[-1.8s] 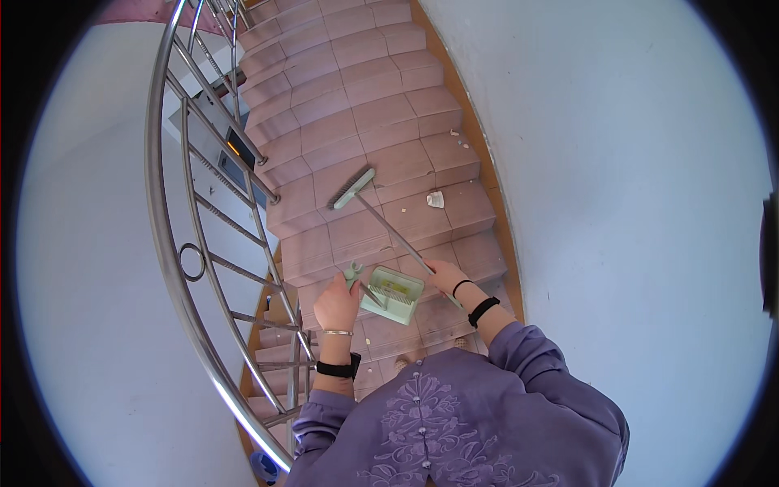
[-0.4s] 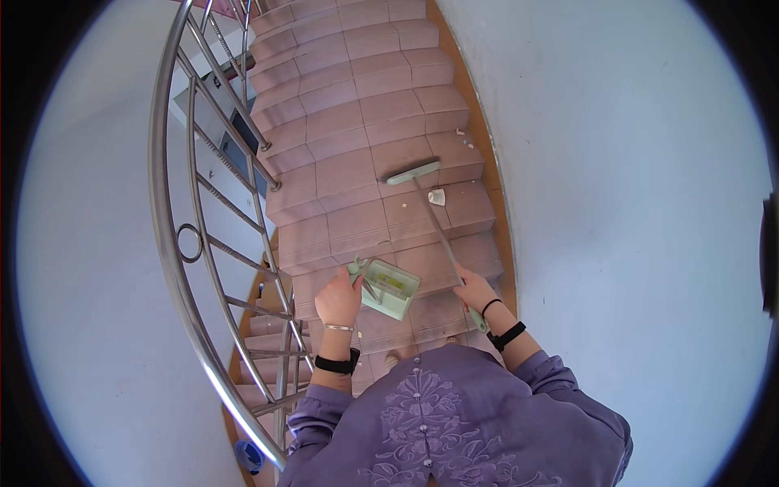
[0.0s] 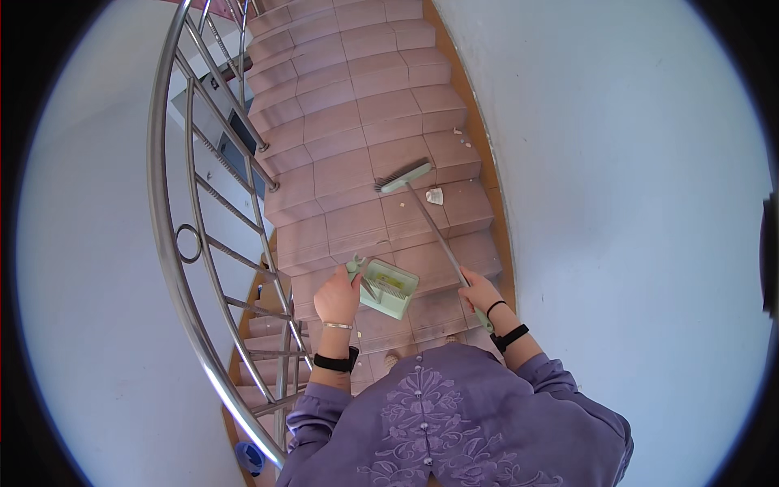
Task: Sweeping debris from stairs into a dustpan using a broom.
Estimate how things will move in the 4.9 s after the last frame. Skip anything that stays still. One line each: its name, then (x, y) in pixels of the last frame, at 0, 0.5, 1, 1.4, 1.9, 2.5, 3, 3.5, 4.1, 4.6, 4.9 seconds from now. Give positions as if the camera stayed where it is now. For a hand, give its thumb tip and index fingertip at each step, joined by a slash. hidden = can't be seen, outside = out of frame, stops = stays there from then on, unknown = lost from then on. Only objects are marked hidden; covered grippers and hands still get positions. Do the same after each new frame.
green broom with metal handle: (435, 229) (392, 228) (377, 219) (390, 214) (368, 198) (410, 180) (409, 182) (455, 175) (478, 213) (452, 192) (471, 220)
right hand: (461, 292)/(460, 267) (430, 284)/(423, 262) (408, 247)/(403, 238) (428, 250)/(420, 234) (424, 230)/(410, 220) (464, 211)/(453, 201) (465, 217)/(458, 207) (494, 209)/(490, 203) (518, 273)/(514, 260) (487, 239)/(480, 227) (512, 280)/(508, 266)

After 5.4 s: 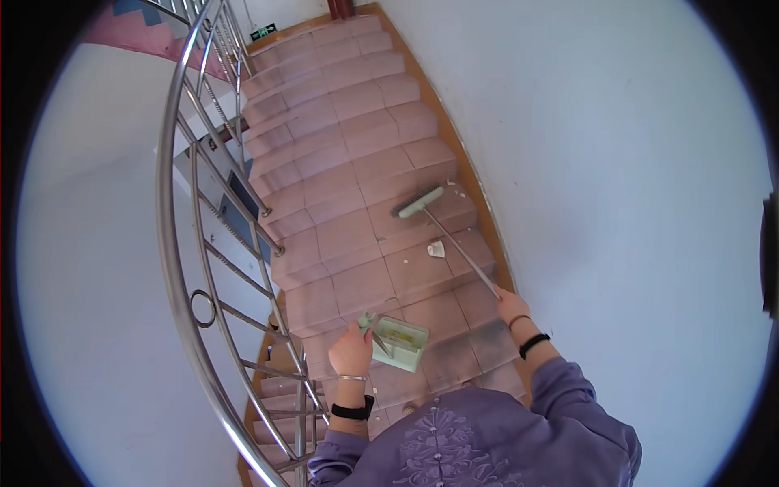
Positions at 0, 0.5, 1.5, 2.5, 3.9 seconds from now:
green broom with metal handle: (458, 246) (464, 226) (451, 222) (477, 238) (486, 276)
small white paper scrap: (450, 183) (450, 183) (450, 183) (450, 209) hidden
tiny white paper scrap: (463, 195) (463, 195) (463, 195) (463, 195) (469, 239)
right hand: (500, 298)/(496, 287) (492, 266)/(489, 258) (483, 252)/(480, 248) (513, 277)/(508, 267) (521, 329)/(519, 315)

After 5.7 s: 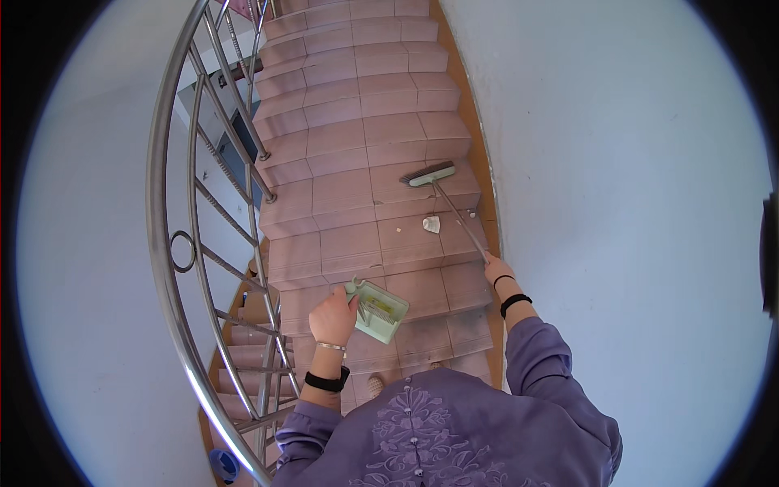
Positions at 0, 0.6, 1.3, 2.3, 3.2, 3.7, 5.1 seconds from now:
green broom with metal handle: (459, 217) (464, 205) (479, 247) (459, 243) (437, 236) (459, 254) (463, 248)
right hand: (488, 264)/(487, 252) (485, 246)/(482, 236) (509, 315)/(508, 300) (491, 296)/(488, 281) (468, 299)/(468, 282) (494, 324)/(491, 307) (497, 321)/(496, 305)

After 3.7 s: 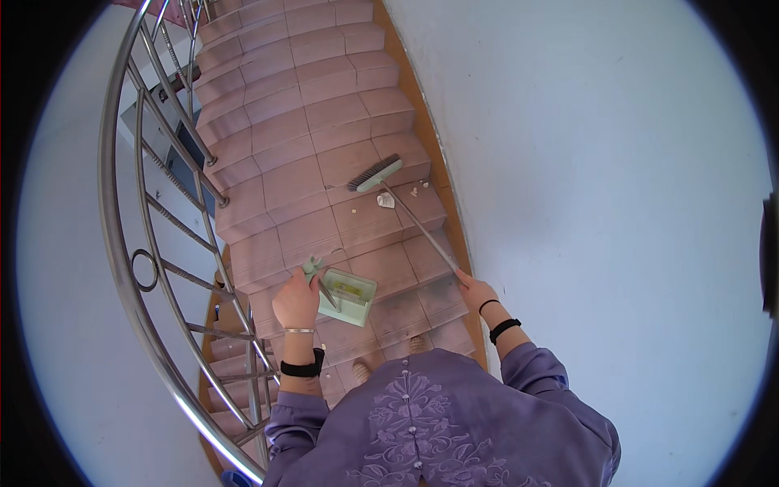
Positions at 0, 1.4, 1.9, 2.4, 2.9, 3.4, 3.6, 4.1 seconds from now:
green broom with metal handle: (416, 223) (419, 216) (415, 208) (403, 209) (381, 194) (416, 184) (428, 195) (430, 245)
right hand: (464, 287)/(459, 271) (466, 283)/(463, 267) (454, 266)/(452, 251) (456, 266)/(453, 251) (434, 247)/(429, 235) (449, 233)/(448, 220) (459, 245)/(458, 231) (472, 314)/(473, 296)

